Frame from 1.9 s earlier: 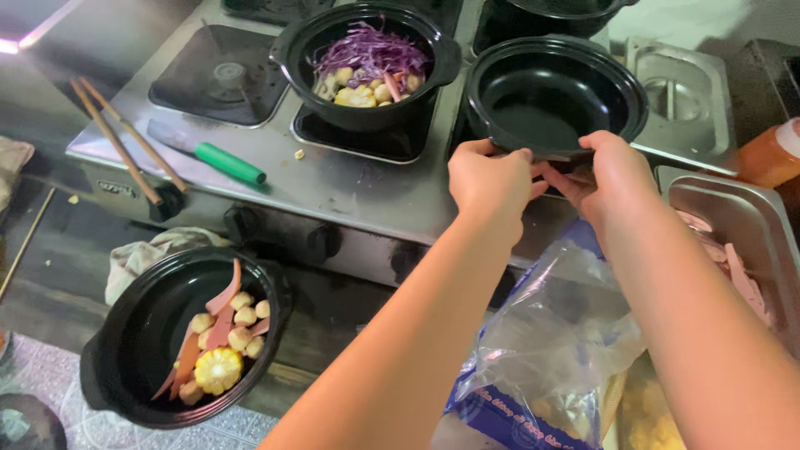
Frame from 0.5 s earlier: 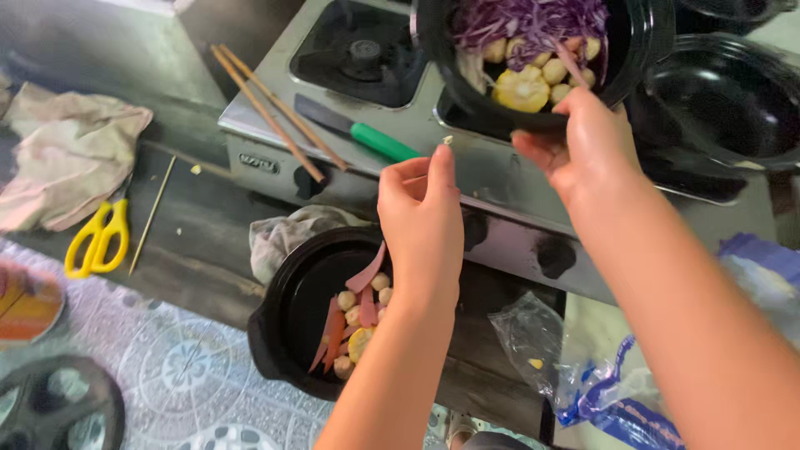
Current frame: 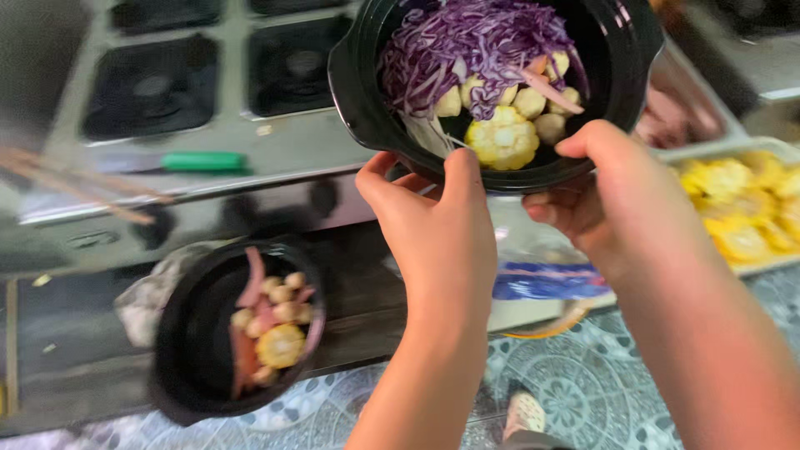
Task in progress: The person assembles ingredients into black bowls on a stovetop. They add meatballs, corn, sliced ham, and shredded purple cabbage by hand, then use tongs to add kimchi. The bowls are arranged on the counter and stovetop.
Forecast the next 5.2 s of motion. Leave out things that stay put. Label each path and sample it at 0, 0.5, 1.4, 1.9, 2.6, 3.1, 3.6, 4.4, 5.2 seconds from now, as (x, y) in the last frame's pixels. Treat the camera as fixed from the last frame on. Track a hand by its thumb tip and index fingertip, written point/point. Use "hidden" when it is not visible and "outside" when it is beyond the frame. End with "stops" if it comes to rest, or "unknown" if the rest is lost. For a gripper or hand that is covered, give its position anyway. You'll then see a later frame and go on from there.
black bowl with purple cabbage, corn and meatballs: (494, 81) outside outside outside hidden hidden hidden hidden outside
black bowl with ham, meatballs and corn: (238, 331) (238, 331) (238, 331) (238, 331) (238, 331) (238, 331) (249, 268) (627, 350) outside
left hand: (464, 152)/(406, 149) outside/(770, 168) outside outside (769, 89)/(757, 87) (451, 345)/(450, 342) (275, 348)/(286, 347) (549, 400)/(519, 372) outside
right hand: (572, 141)/(544, 140) outside outside/(779, 6) outside/(774, 8) (766, 69)/(756, 72) (418, 289)/(406, 285) (290, 281)/(279, 284) (692, 406)/(671, 366) outside

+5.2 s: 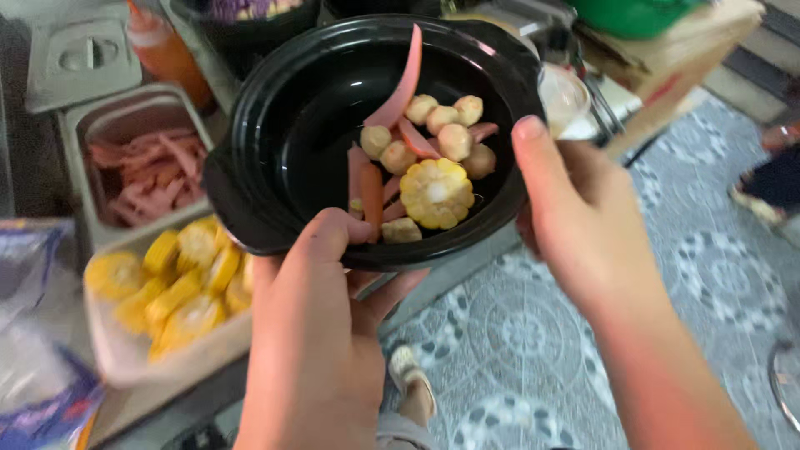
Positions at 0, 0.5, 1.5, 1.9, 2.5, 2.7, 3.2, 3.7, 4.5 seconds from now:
black bowl with ham, meatballs and corn: (378, 140) outside outside outside outside outside outside outside outside
empty black bowl: outside outside outside (493, 4) outside stops
left hand: (352, 225)/(337, 194) (322, 22)/(281, 16) outside outside/(357, 20) (365, 19)/(354, 35) (364, 18)/(346, 44) (363, 20)/(355, 40) (339, 15)/(349, 26) outside
right hand: (532, 129)/(520, 173) outside outside/(533, 10) outside/(542, 11) outside/(447, 25) outside/(404, 23) (402, 5)/(405, 11) outside/(395, 7) (553, 1)/(546, 9)

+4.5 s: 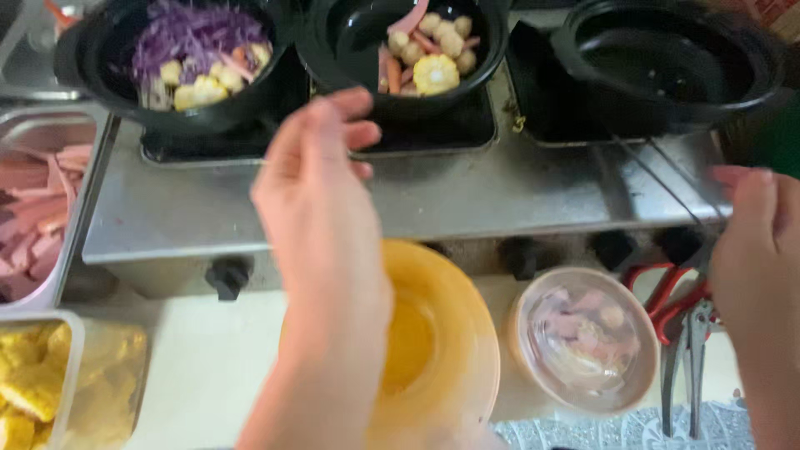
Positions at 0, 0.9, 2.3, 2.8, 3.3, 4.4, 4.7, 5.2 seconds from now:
metal tongs: (675, 185) hidden (685, 135) (666, 133) (671, 121) (679, 109) (689, 68) (715, 94)
left hand: (323, 106)/(362, 101) (111, 321)/(134, 302) (171, 390)/(240, 374) (367, 437)/(407, 407) outside/(394, 437) (547, 413)/(557, 414) (520, 400)/(531, 402) (532, 393)/(553, 394)
right hand: (725, 191)/(709, 189) (348, 304)/(381, 227) (682, 156)/(710, 139) (675, 155)/(705, 131) (679, 140)/(699, 142) (673, 135)/(718, 123) (675, 86)/(702, 77) (695, 88)/(688, 74)

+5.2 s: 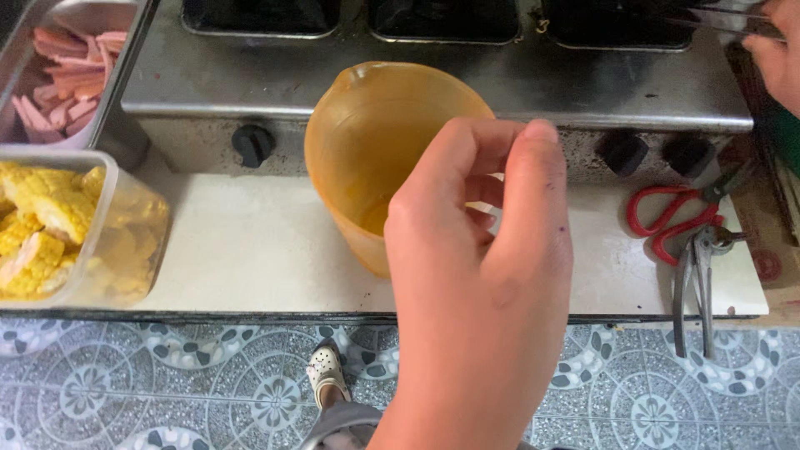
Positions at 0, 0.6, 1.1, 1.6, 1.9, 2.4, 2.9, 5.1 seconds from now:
metal tongs: (738, 20) (733, 55) (622, 132) (660, 160) (627, 150) (288, 136) (160, 106) outside
left hand: (545, 136)/(562, 164) (615, 125)/(619, 159) (627, 48)/(632, 85) (612, 16)/(621, 42) (554, 20)/(571, 52) outside/(53, 196) outside outside
right hand: (718, 18)/(712, 5) (720, 82)/(755, 59) (618, 98)/(616, 135) (649, 177)/(692, 224) (674, 173)/(642, 206) (323, 194)/(311, 191) (161, 161)/(182, 168) outside

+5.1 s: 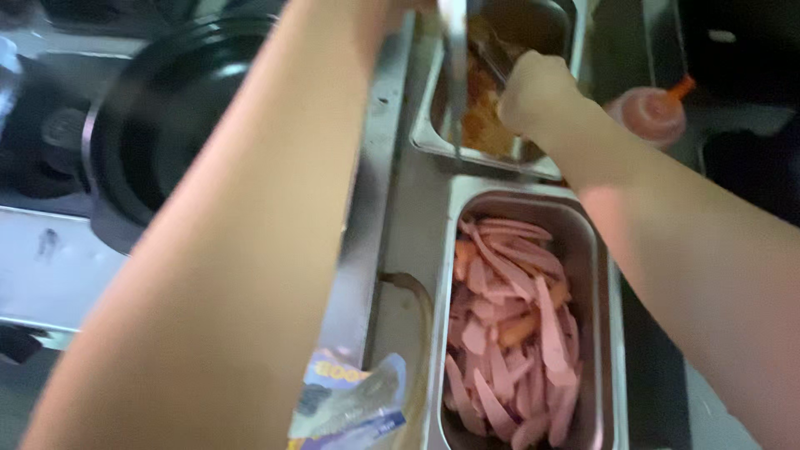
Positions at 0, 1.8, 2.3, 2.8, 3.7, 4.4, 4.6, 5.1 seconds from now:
metal tongs: (498, 60) (499, 129) (512, 119) (564, 162) outside (483, 134) (502, 137) (569, 146)
steel pan lid: (452, 69) hidden hidden hidden (420, 34) (445, 65) (439, 48) (420, 42)
pale kimchi leaf piece: hidden hidden (483, 97) (516, 54) outside outside stops
right hand: (508, 103)/(524, 106) (546, 156)/(553, 159) (534, 151)/(539, 163) (566, 183)/(547, 196) outside (512, 138)/(527, 140) (522, 139)/(525, 137) (572, 176)/(572, 183)

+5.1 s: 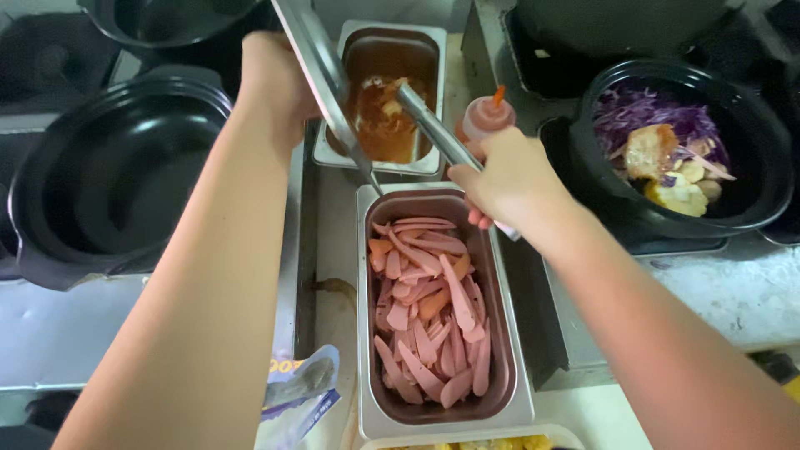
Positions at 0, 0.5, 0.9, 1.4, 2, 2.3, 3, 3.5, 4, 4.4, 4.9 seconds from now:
metal tongs: (450, 150) (519, 151) (492, 163) (529, 152) (746, 224) (665, 163) (463, 132) (397, 122) (411, 128) (423, 129) (438, 166)
steel pan lid: (322, 85) (341, 81) (337, 103) (331, 103) (335, 100) (324, 93) (355, 97) (353, 109) (355, 99) (348, 106) (346, 110)
reddish kimchi piece: (392, 98) (457, 64) (437, 83) (464, 61) (650, 155) stops
left hand: (301, 43)/(332, 53) (353, 72)/(341, 78) (347, 102)/(334, 106) (344, 103)/(332, 108) (346, 106)/(335, 115) (335, 110)/(332, 103) (367, 95)/(348, 98) (355, 101)/(349, 101) (362, 103)/(349, 98) (353, 110)/(343, 102) (355, 111)/(353, 108)
right hand: (457, 172)/(461, 179) (511, 181)/(497, 194) (493, 194)/(482, 206) (533, 205)/(519, 214) (761, 283)/(750, 264) (672, 231)/(662, 234) (427, 134)/(426, 126) (423, 148)/(440, 155) (429, 157)/(440, 164) (434, 161)/(436, 166) (442, 183)/(446, 193)

